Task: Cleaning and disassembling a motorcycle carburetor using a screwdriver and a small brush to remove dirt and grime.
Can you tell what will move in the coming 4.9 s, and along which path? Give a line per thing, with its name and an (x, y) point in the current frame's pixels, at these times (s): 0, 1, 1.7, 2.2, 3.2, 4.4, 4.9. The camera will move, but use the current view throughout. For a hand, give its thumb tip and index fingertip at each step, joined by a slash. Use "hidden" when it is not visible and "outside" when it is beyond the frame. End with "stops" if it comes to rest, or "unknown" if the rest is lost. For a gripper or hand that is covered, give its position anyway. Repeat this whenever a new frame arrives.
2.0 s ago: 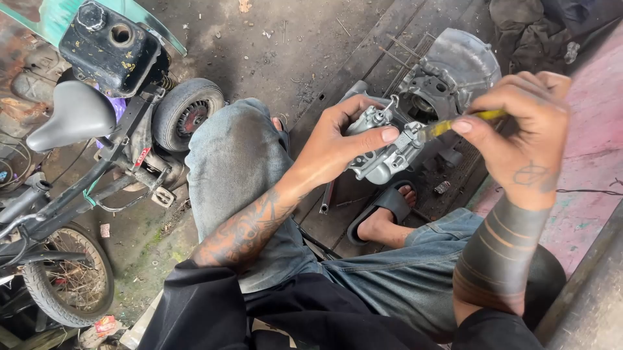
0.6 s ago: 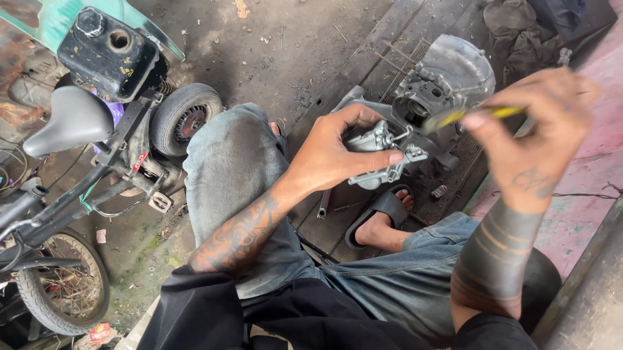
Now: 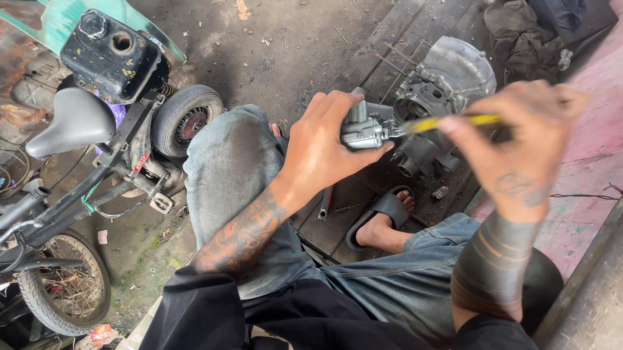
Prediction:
silver metal carburetor: (367, 132) (387, 157) (386, 164) (380, 151) (383, 164) (377, 156) (378, 171)
small yellow brush: (465, 121) (447, 121) (434, 139) (437, 131) (441, 145) (447, 129) (452, 130)
left hand: (381, 143)/(360, 98) (399, 164)/(388, 105) (395, 179)/(381, 112) (395, 168)/(363, 120) (392, 185)/(399, 135) (399, 178)/(352, 127) (391, 199)/(352, 157)
right hand: (434, 118)/(463, 119) (416, 128)/(441, 124) (400, 155)/(423, 143) (404, 144)/(430, 131) (408, 152)/(433, 145) (417, 141)/(434, 131) (422, 143)/(437, 133)

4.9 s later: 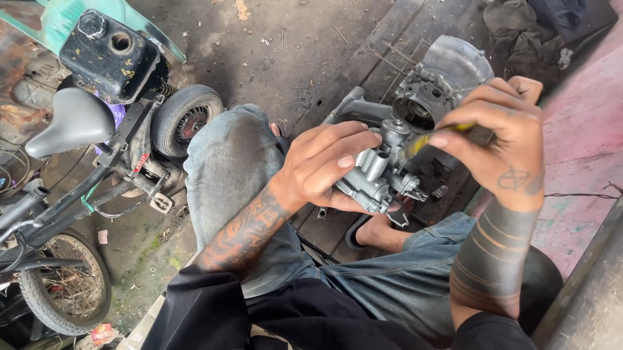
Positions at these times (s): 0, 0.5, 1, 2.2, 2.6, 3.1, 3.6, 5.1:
small yellow brush: (454, 130) (465, 114) (460, 116) (451, 123) (442, 133) (447, 128) (446, 133) (444, 127)
left hand: (392, 199)/(354, 156) (389, 196)/(348, 154) (391, 190)/(349, 144) (399, 184)/(366, 139) (398, 184)/(366, 135) (393, 184)/(379, 139) (392, 184)/(381, 134) (386, 188)/(369, 126)
right hand: (423, 143)/(438, 133) (440, 114)/(452, 113) (430, 123)/(449, 113) (420, 129)/(434, 127) (410, 145)/(428, 139) (416, 139)/(433, 131) (412, 141)/(434, 134) (407, 140)/(430, 134)

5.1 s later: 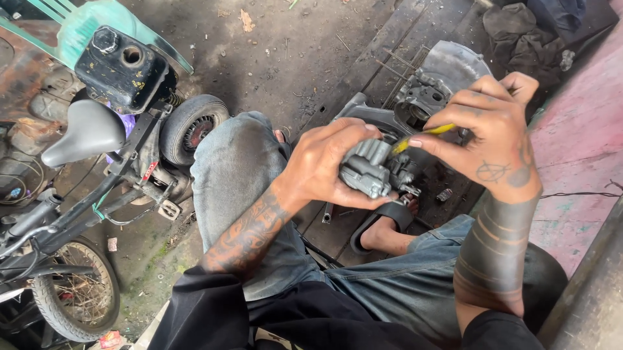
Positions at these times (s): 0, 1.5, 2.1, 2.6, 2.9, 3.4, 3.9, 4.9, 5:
silver metal carburetor: (376, 168) (373, 177) (374, 178) (372, 174) (373, 176) (376, 177) (370, 182) stops
small yellow brush: (443, 129) (438, 147) (440, 140) (438, 150) (432, 156) (459, 139) (448, 142) (431, 156) (444, 138)
left hand: (387, 188)/(370, 127) (387, 197)/(373, 139) (387, 195)/(374, 141) (386, 193)/(374, 140) (385, 195)/(374, 144) (385, 197)/(379, 141) (377, 212)/(368, 135) (368, 216)/(362, 129) (371, 211)/(358, 127)
right hand: (407, 142)/(429, 136) (404, 165)/(422, 156) (403, 159)/(423, 148) (409, 167)/(428, 160) (410, 177)/(422, 165) (422, 153)/(443, 142) (408, 158)/(436, 150) (383, 181)/(409, 168) (401, 150)/(431, 145)

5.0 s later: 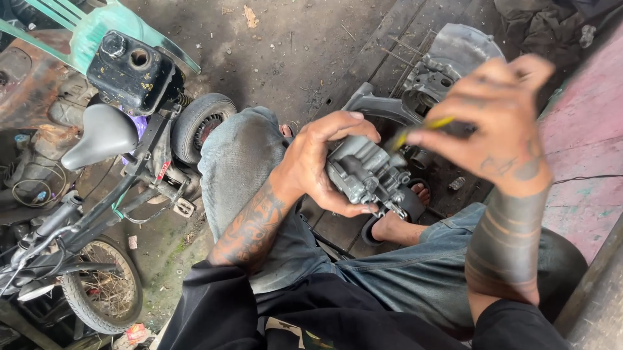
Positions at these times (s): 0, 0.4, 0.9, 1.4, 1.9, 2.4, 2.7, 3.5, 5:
silver metal carburetor: (366, 172) (372, 169) (386, 170) (384, 170) (382, 166) (367, 145) (358, 127) (355, 125) (326, 105)
small yellow brush: (444, 122) (466, 119) (448, 122) (444, 130) (425, 141) (385, 101) (394, 83) (435, 94) (359, 124)
left hand: (373, 201)/(354, 115) (382, 190)/(370, 123) (398, 198)/(398, 165) (396, 182)/(400, 174) (390, 185)/(403, 116) (355, 167)/(368, 104) (378, 171)/(317, 88) (316, 84)/(369, 89) (285, 79)/(315, 65)
right hand: (400, 137)/(431, 130) (422, 138)/(449, 122) (405, 143)/(434, 128) (406, 149)/(430, 136) (394, 163)/(407, 146) (377, 118)/(363, 104) (381, 103)/(378, 99) (387, 97)/(425, 98) (366, 133)/(371, 131)

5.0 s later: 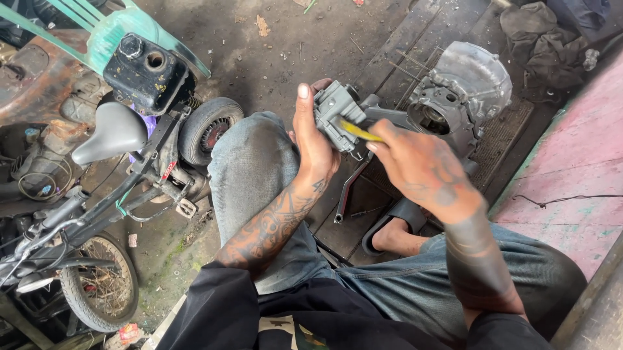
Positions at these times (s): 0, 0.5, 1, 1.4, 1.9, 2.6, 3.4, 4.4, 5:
silver metal carburetor: (338, 116) (335, 114) (341, 115) (350, 120) (371, 132) (372, 134) (369, 136) (366, 132) (377, 135)
small yellow brush: (370, 136) (371, 143) (377, 129) (434, 117) (446, 121) (445, 126) (442, 129) (426, 137) (464, 127)
left hand: (299, 89)/(329, 77) (291, 89)/(323, 78) (298, 87)/(329, 81) (316, 89)/(352, 86) (355, 93)/(378, 105) (358, 95)/(380, 107) (349, 92)/(380, 109) (358, 120)/(370, 96) (392, 145)/(384, 107)
right hand: (377, 146)/(382, 144) (376, 145)/(378, 151) (383, 140)/(387, 136) (410, 129)/(404, 120) (409, 135)/(407, 129) (418, 138)/(417, 133) (408, 143)/(413, 140) (393, 151)/(398, 146) (414, 130)/(419, 124)

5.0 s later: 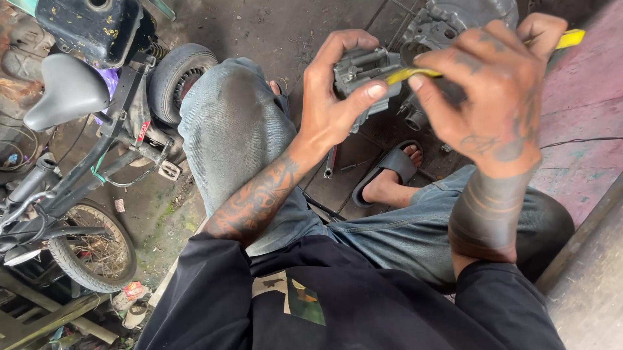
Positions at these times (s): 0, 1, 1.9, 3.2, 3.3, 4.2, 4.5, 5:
silver metal carburetor: (367, 81) (360, 78) (363, 103) (346, 93) (346, 93) (337, 74) (338, 73) (334, 69)
small yellow brush: (467, 63) (494, 29) (442, 87) (458, 63) (488, 35) (465, 42) (464, 52) (495, 31)
left hand: (384, 91)/(374, 46) (343, 63)/(369, 32) (381, 153)/(353, 53) (304, 85)/outside (299, 84)/outside (278, 35)/(351, 13) (284, 38)/(353, 22) (279, 37)/(336, 29)
right hand: (409, 71)/(414, 64) (470, 34)/(484, 26) (402, 102)/(406, 87) (424, 77)/(422, 63) (440, 40)/(445, 36) (418, 57)/(421, 39) (409, 71)/(411, 60) (441, 38)/(447, 29)

